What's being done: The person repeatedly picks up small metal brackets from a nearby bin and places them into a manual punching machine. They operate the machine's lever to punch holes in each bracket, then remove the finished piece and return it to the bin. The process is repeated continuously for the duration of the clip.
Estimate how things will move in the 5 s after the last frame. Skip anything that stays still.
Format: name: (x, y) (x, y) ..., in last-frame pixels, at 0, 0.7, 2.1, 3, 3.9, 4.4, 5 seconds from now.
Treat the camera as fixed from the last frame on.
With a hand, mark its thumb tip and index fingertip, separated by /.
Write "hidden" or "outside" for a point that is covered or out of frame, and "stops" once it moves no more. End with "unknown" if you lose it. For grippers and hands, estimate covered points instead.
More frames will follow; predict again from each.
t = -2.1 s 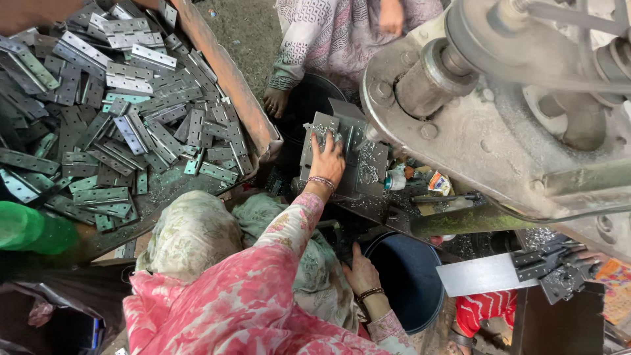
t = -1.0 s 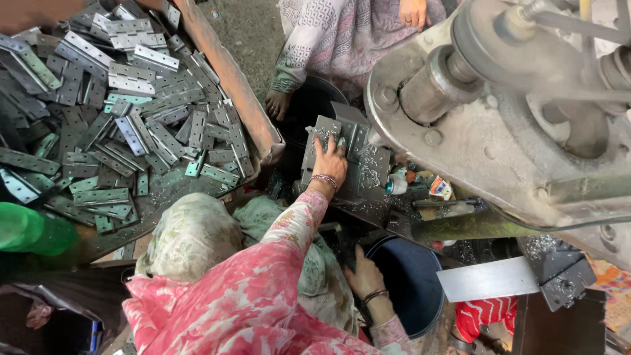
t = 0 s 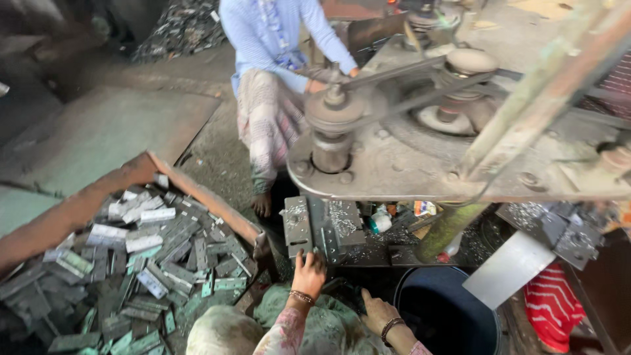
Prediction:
machine lever with dark green grip: (355, 298) (372, 309) (356, 306) (351, 303) (352, 283) stops
steel hinge with holes: (320, 258) (350, 234) (322, 216) (319, 201) stops
steel hinge with holes: hidden hidden hidden hidden hidden (140, 332) (151, 317)
left hand: (322, 269)/(322, 255) (323, 239)/(321, 225) (320, 236)/(316, 229) (318, 214)/(315, 211) (154, 316)/(150, 307) (133, 334)/(135, 315) (155, 324)/(157, 312)
right hand: (363, 317)/(366, 289) (359, 237)/(363, 227) (361, 321)/(365, 293) (356, 318)/(360, 286) (365, 299)/(369, 272) stops

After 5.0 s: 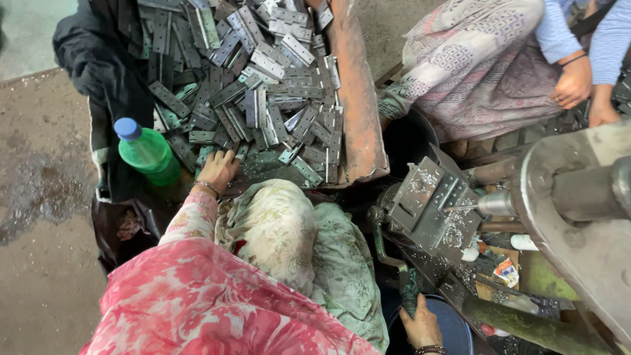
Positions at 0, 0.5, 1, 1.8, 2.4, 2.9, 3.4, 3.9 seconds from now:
machine lever with dark green grip: (409, 292) (406, 297) (404, 308) (404, 307) (395, 313) stops
steel hinge with holes: (235, 155) (339, 156) (435, 244) (429, 240) (435, 228) (440, 220) (443, 217) (445, 216)
left hand: (234, 164)/(241, 155) (335, 169)/(342, 143) (418, 276)/(437, 261) (417, 268)/(415, 249) (422, 247)/(421, 233) (427, 240)/(423, 230) stops
right hand: (401, 308)/(422, 293) (399, 317)/(417, 303) (401, 326)/(418, 306) (400, 325)/(419, 307) (390, 324)/(413, 304) (388, 326)/(410, 308) (393, 325)/(414, 307) (387, 321)/(411, 303)

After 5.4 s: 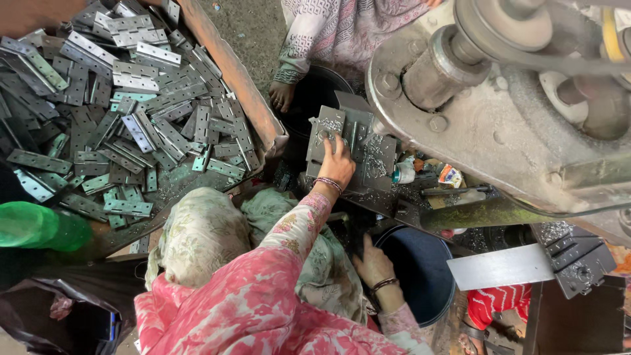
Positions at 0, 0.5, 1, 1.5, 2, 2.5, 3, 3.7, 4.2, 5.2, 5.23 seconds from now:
machine lever with dark green grip: (355, 244) (358, 244) (353, 249) (347, 249) (353, 245) (367, 241) (368, 255) (347, 252) stops
steel hinge with holes: (353, 138) (352, 139) (354, 135) (356, 127) (344, 177) (345, 187) (357, 173) (347, 156) (350, 148) (355, 128) (354, 128)
left hand: (350, 165)/(345, 156) (352, 163)/(347, 156) (351, 156)/(348, 150) (356, 144)/(351, 139) (334, 205)/(333, 196) (342, 204)/(346, 192) (330, 175)/(334, 157) (346, 187)/(342, 180) (347, 173)/(343, 168) (354, 146)/(350, 143) (353, 149)/(349, 146)
right hand: (354, 260)/(368, 235) (358, 261)/(370, 232) (349, 259)/(363, 232) (343, 258)/(358, 231) (352, 262)/(365, 237) (363, 230)/(376, 213) (365, 196)/(371, 178) (343, 261)/(359, 234) stops

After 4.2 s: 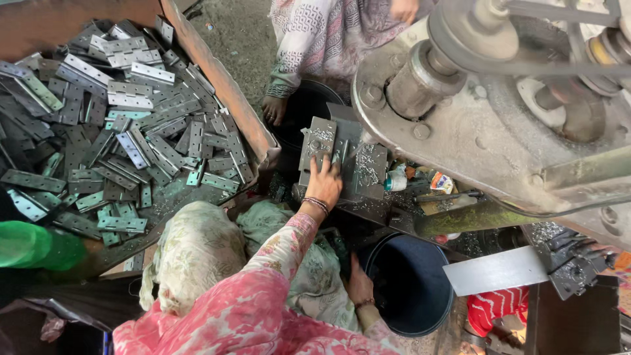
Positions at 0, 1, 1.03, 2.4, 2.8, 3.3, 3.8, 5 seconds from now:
machine lever with dark green grip: (343, 263) (344, 260) (344, 259) (355, 236) (347, 240) (351, 249) (352, 252) (342, 259)
steel hinge with holes: (342, 158) (346, 138) (345, 139) (343, 138) (343, 138) (343, 138) (343, 138) hidden
steel hinge with holes: hidden hidden hidden (112, 204) (192, 167) (338, 179) (339, 169) (342, 146)
left hand: (340, 182)/(336, 177) (345, 156)/(341, 153) (344, 159)/(340, 155) (124, 216)/(133, 203) (186, 182)/(197, 165) (335, 207)/(340, 189) (341, 193)/(332, 188) (337, 165)/(335, 159)
right hand: (343, 270)/(356, 245) (340, 272)/(354, 243) (340, 271)/(354, 242) (355, 252)/(368, 229) (347, 257)/(360, 235) (350, 264)/(362, 240) (352, 269)/(363, 241) (339, 268)/(353, 243)

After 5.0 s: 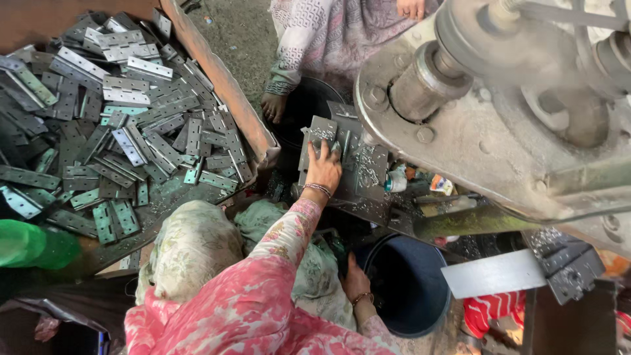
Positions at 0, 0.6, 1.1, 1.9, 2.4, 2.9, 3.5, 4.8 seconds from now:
machine lever with dark green grip: (341, 261) (343, 262) (350, 258) (364, 275) (357, 260) (355, 260) (354, 262) (345, 262)
steel hinge with holes: (343, 148) (348, 138) (336, 190) (348, 186) (341, 167) (340, 171) (342, 163) (349, 139)
left hand: (337, 167)/(335, 161) (345, 155)/(342, 150) (326, 219)/(327, 206) (326, 196)/(326, 168) (343, 194)/(335, 184) (344, 204)/(339, 197) (339, 188)/(336, 183) (340, 170)/(339, 165)
right hand: (337, 271)/(352, 245) (338, 268)/(352, 243) (348, 271)/(360, 246) (364, 208)/(370, 197) (354, 268)/(367, 245) (351, 274)/(365, 252) (350, 276)/(362, 254) (341, 269)/(354, 248)

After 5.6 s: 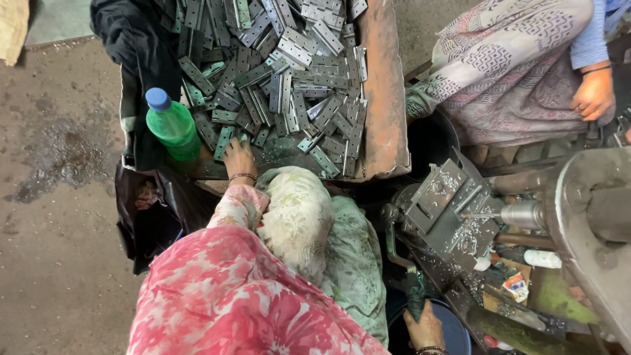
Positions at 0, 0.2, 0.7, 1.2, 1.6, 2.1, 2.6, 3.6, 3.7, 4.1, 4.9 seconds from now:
machine lever with dark green grip: (415, 295) (415, 293) (415, 293) (413, 302) (413, 315) (404, 312) (404, 311) (396, 308) (396, 308) (412, 315) (426, 328)
steel hinge with holes: (242, 141) (240, 137) (243, 149) (376, 161) (452, 248) (459, 233) (467, 230) (486, 210) (485, 210) (462, 235) (468, 300)
left hand: (247, 146)/(244, 135) (243, 144)/(241, 130) (240, 158)/(243, 140) (363, 165)/(367, 136) (429, 279)/(439, 261) (438, 252)/(433, 239) (441, 243)/(438, 233) (466, 220)/(461, 212) (466, 220)/(463, 211) (437, 243)/(437, 233) (445, 287)/(453, 277)
right hand: (405, 312)/(428, 300) (405, 310)/(427, 298) (405, 309)/(427, 298) (401, 318)/(422, 308) (401, 326)/(423, 311) (391, 322)/(415, 308) (391, 324)/(414, 309) (385, 315)/(409, 303) (380, 310)/(406, 296) (399, 324)/(422, 309) (454, 304)/(473, 295)

